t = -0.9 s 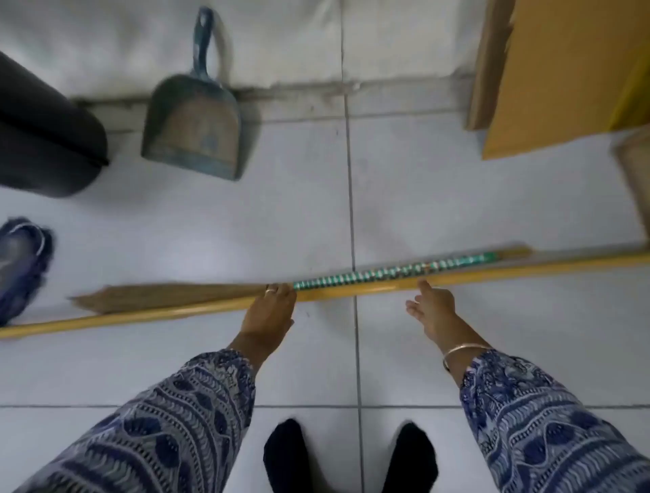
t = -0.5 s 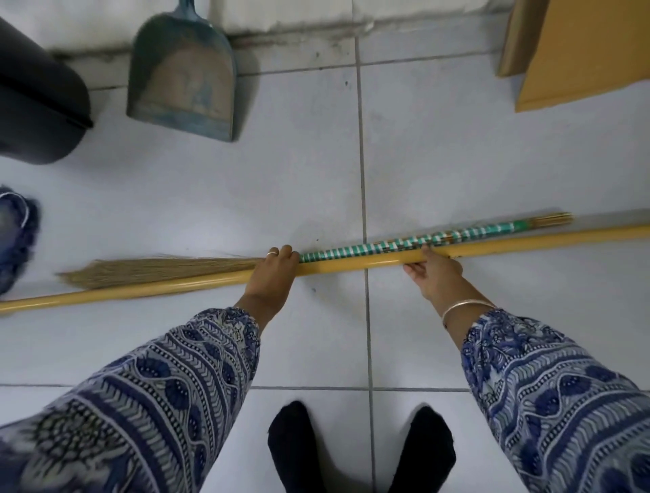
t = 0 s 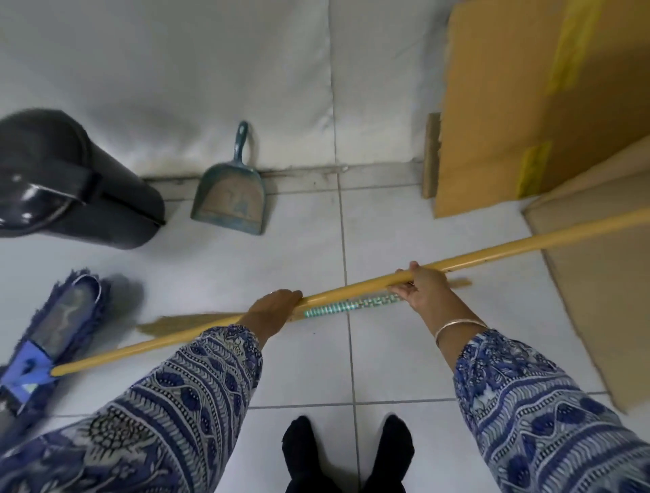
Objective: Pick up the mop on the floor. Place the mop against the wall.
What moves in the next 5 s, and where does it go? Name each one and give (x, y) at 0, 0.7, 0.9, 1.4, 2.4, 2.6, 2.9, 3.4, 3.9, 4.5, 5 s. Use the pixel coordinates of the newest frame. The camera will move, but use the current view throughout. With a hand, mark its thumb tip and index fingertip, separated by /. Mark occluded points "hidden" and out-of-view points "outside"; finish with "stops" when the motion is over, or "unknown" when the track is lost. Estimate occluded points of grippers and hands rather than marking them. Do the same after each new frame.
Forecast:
yellow-handled mop with blue head: (325, 298) hidden hidden hidden hidden hidden hidden outside outside hidden hidden

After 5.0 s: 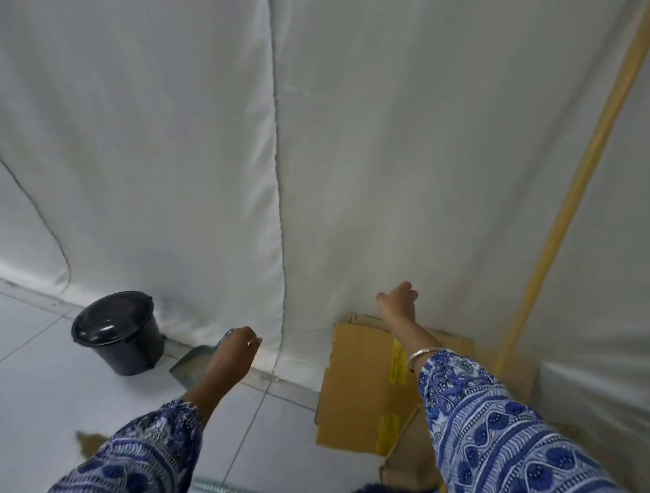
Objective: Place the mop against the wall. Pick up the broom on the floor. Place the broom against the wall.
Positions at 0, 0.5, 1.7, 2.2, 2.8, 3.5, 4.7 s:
grass broom with green striped handle: (201, 486) (201, 486) (205, 478) (229, 398) (389, 389) outside (588, 447)
left hand: (258, 337)/(254, 347) (181, 369)/(179, 369) (191, 479)/(199, 473) (222, 403)/(224, 400) (379, 396)/(381, 387) outside (572, 458)/(564, 455)
right hand: (382, 296)/(399, 290) (291, 358)/(307, 360) (251, 476)/(258, 486) (285, 385)/(287, 386) (492, 354)/(504, 353) outside (608, 412)/(603, 400)

